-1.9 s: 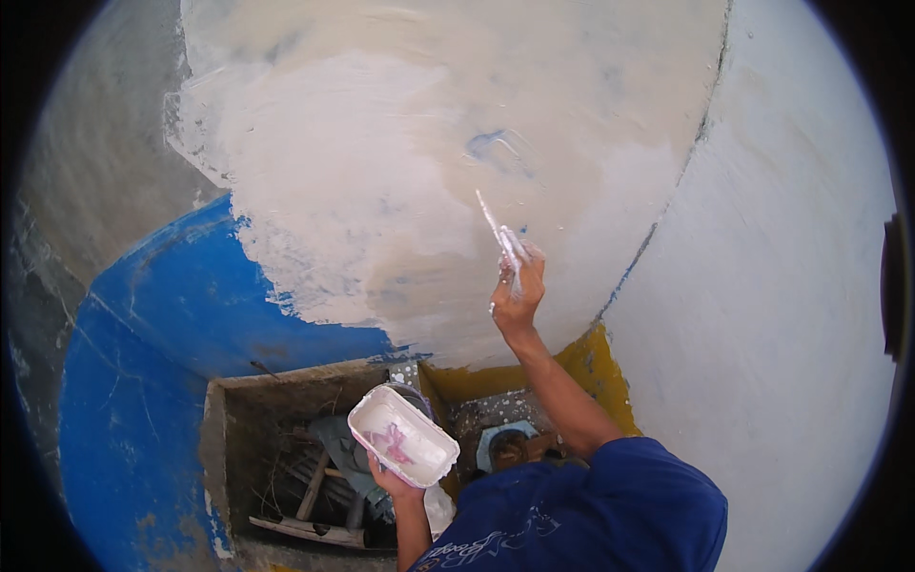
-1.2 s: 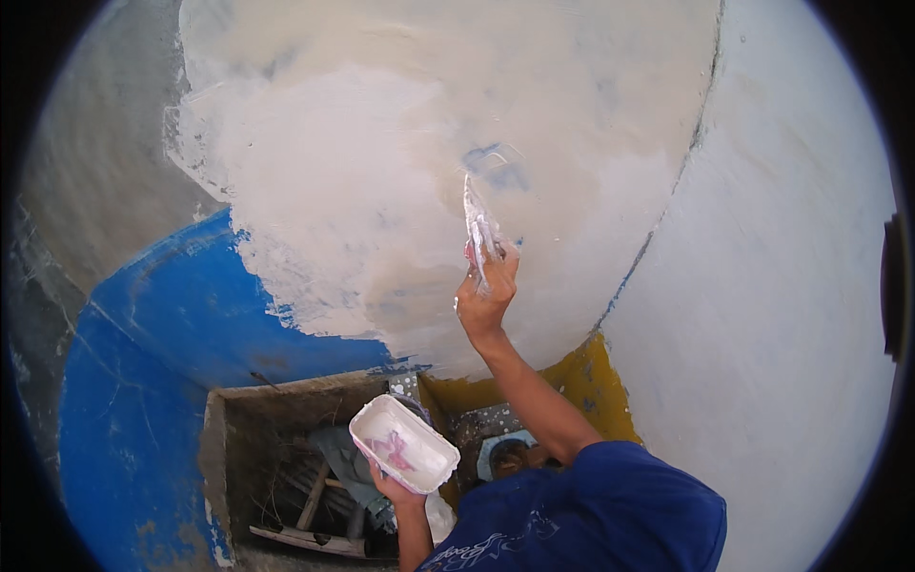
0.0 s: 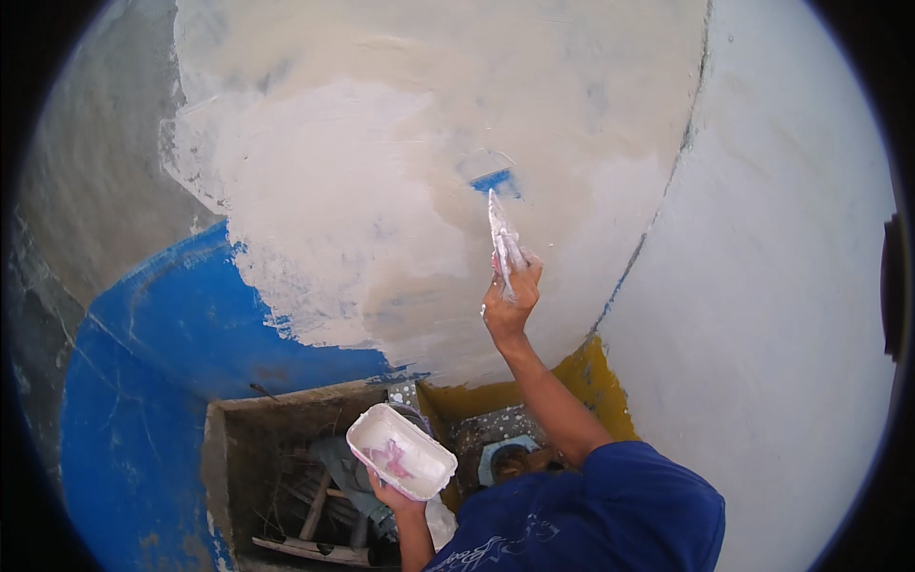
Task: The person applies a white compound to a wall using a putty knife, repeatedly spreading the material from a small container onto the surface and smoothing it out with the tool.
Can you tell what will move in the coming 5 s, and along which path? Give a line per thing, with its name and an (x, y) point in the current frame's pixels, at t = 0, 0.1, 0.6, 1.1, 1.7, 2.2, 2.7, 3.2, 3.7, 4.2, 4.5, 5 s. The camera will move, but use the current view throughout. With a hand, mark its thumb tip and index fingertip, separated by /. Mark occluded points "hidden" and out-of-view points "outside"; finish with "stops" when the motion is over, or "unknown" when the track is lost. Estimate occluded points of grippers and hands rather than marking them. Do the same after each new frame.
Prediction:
putty knife with red grip: (503, 235) (542, 217) (588, 239) (507, 192) (562, 160) (491, 200) (570, 216) (487, 228) (473, 249) (459, 252) (515, 174) (502, 198)
right hand: (491, 276)/(488, 243) (515, 263)/(516, 231) (564, 248)/(579, 231) (482, 241)/(484, 204) (538, 204)/(541, 168) (476, 251)/(464, 218) (546, 246)/(551, 218) (473, 269)/(465, 238) (476, 280)/(468, 255) (472, 279)/(458, 254) (498, 222)/(493, 187) (477, 247)/(467, 216)

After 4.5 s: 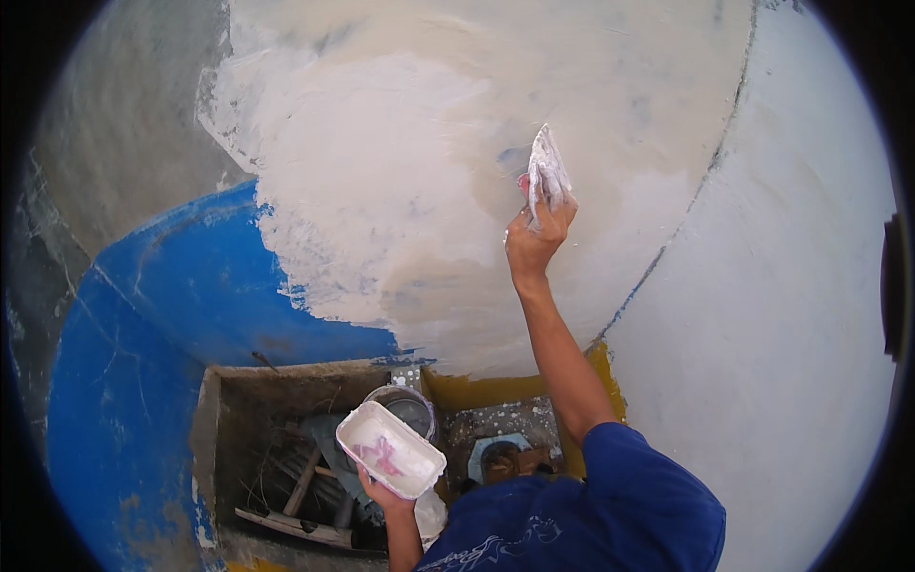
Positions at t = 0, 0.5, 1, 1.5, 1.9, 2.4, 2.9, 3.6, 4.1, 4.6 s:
putty knife with red grip: (545, 170) (527, 194) (582, 183) (506, 193) (444, 214) (584, 209) (540, 235) (583, 158) (594, 168) (566, 197)
right hand: (523, 216)/(522, 180) (497, 239)/(492, 207) (554, 225)/(560, 186) (488, 238)/(484, 200) (432, 261)/(417, 226) (569, 242)/(572, 213) (531, 270)/(529, 240) (558, 205)/(565, 164) (585, 212)/(585, 173) (576, 229)/(566, 196)

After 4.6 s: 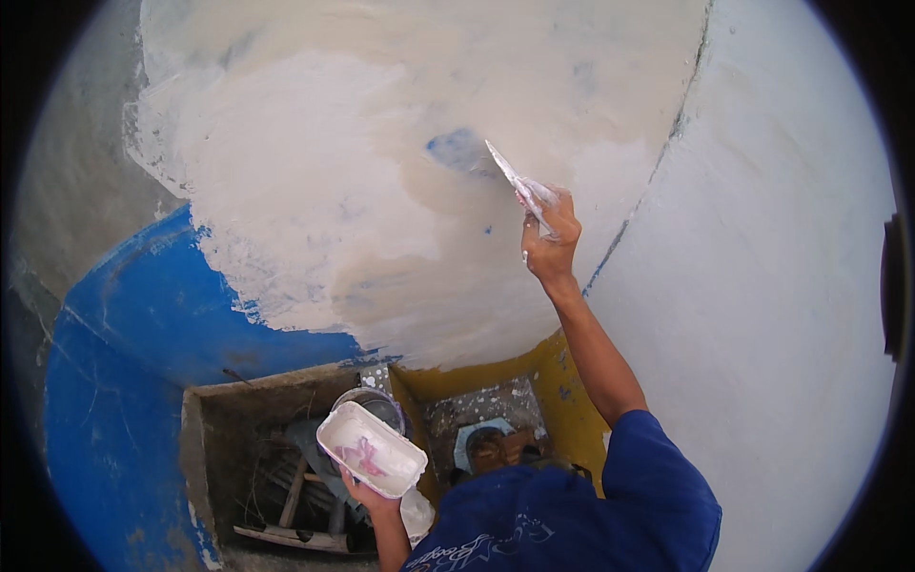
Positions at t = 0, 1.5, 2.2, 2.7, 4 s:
putty knife with red grip: (520, 183) (517, 175) (569, 143) (477, 178) (420, 216)
right hand: (533, 215)/(519, 182) (497, 220)/(502, 185) (553, 180)/(556, 151) (458, 229)/(450, 196) (424, 264)/(409, 226)

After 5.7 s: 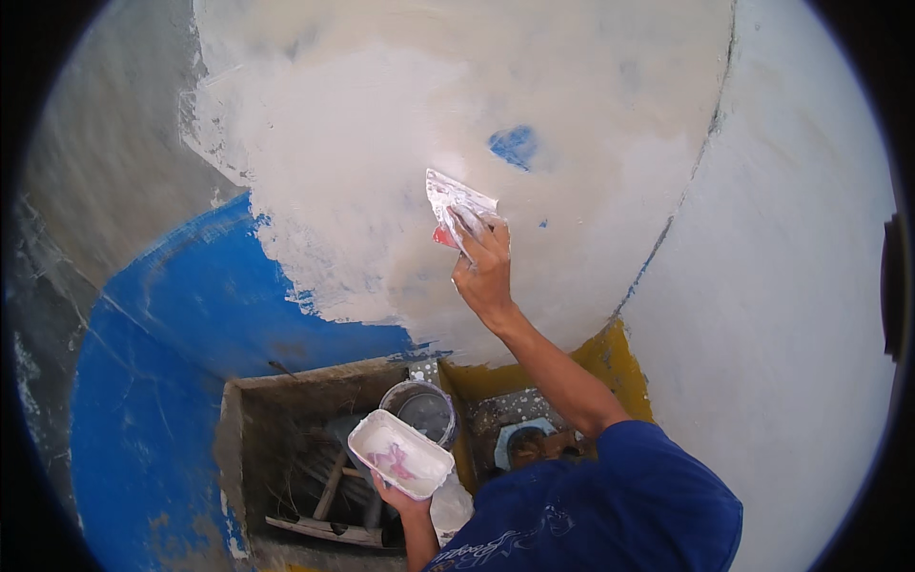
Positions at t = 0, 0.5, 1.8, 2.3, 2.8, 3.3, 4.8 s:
putty knife with red grip: (459, 209) (452, 237) (431, 239) (435, 263) (513, 170) (452, 254) (597, 158)
right hand: (477, 244)/(458, 207) (466, 263)/(449, 232) (462, 271)/(431, 237) (472, 283)/(439, 256) (521, 218)/(505, 184) (473, 279)/(451, 251) (582, 206)/(582, 176)

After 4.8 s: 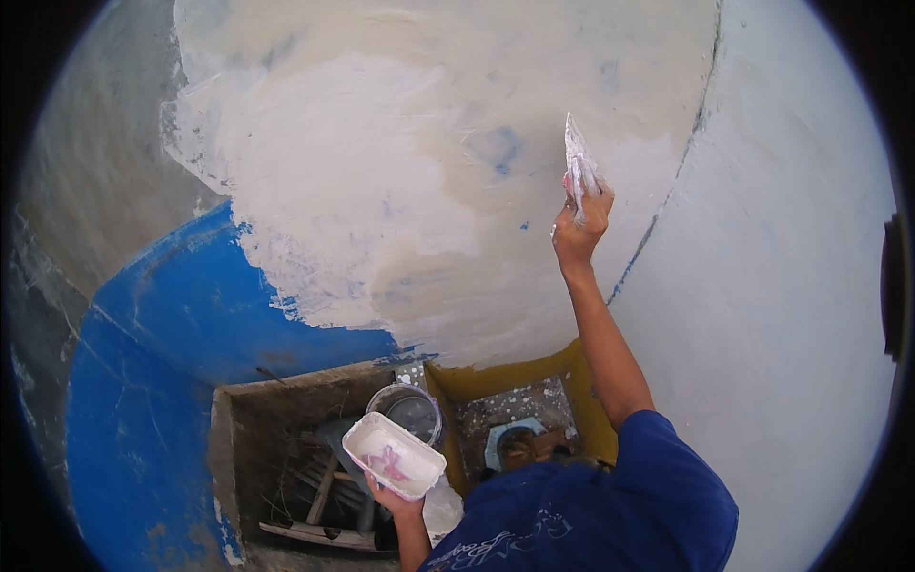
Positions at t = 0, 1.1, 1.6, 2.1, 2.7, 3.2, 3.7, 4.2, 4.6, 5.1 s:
putty knife with red grip: (578, 159) (373, 233) (405, 126) (399, 91) (479, 35) (452, 39) (459, 41) (512, 7) (424, 53) (409, 101)
small rectangular tub of white compound: (393, 456) (393, 457) (391, 457) (390, 456) (388, 456) (408, 459) (403, 447) (413, 461) stops
left hand: (366, 472)/(378, 444) (364, 473)/(376, 445) (363, 475)/(374, 445) (362, 474)/(371, 446) (363, 474)/(374, 443) (376, 476)/(388, 446) (377, 466)/(390, 431) (384, 481)/(394, 450) (382, 480)/(392, 449) (377, 476)/(388, 443)
right hand: (563, 207)/(562, 177) (399, 265)/(369, 232) (430, 178)/(394, 140) (410, 159)/(375, 116) (484, 88)/(469, 48) (463, 91)/(429, 54) (476, 93)/(443, 56) (522, 55)/(507, 13) (457, 90)/(434, 56) (441, 129)/(417, 96)

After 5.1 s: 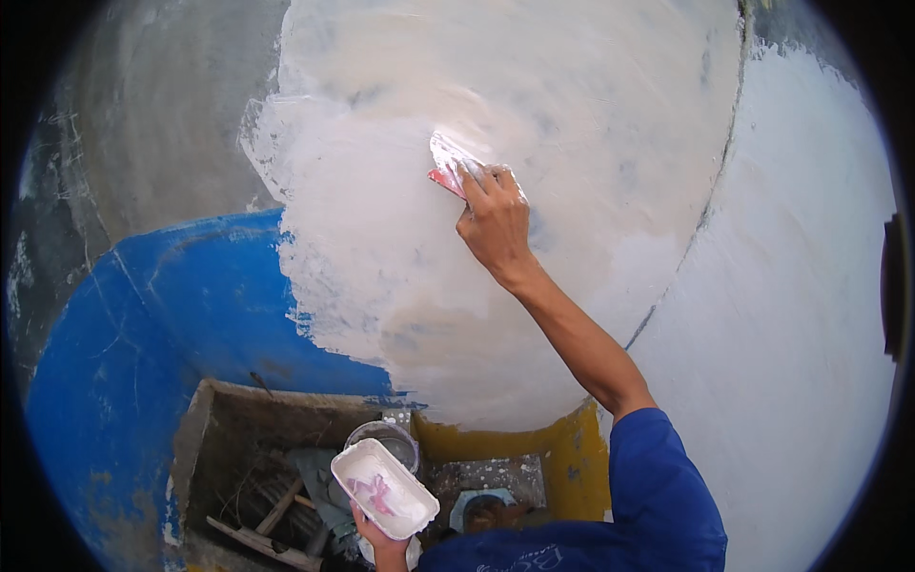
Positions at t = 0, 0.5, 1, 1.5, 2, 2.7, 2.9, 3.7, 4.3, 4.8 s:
putty knife with red grip: (463, 167) (462, 202) (470, 181) (446, 163) (596, 130) (493, 96) (374, 183) (649, 146) (460, 132) (524, 123)
small rectangular tub of white compound: (385, 489) (377, 497) (378, 501) (382, 500) (377, 508) (369, 511) (368, 511) (363, 519) (359, 524) (361, 516)
left hand: (351, 500)/(368, 473) (345, 509)/(361, 482) (348, 514)/(359, 487) (348, 510)/(366, 485) (345, 521)/(361, 494) (340, 524)/(353, 497) (338, 527)/(350, 499) unknown
right hand: (484, 197)/(470, 165) (491, 228)/(473, 191) (484, 213)/(472, 179) (446, 196)/(431, 163) (578, 161)/(582, 124) (499, 138)/(491, 100) (394, 213)/(374, 178) (630, 168)/(639, 140) (455, 179)/(446, 134) (514, 171)/(503, 121)

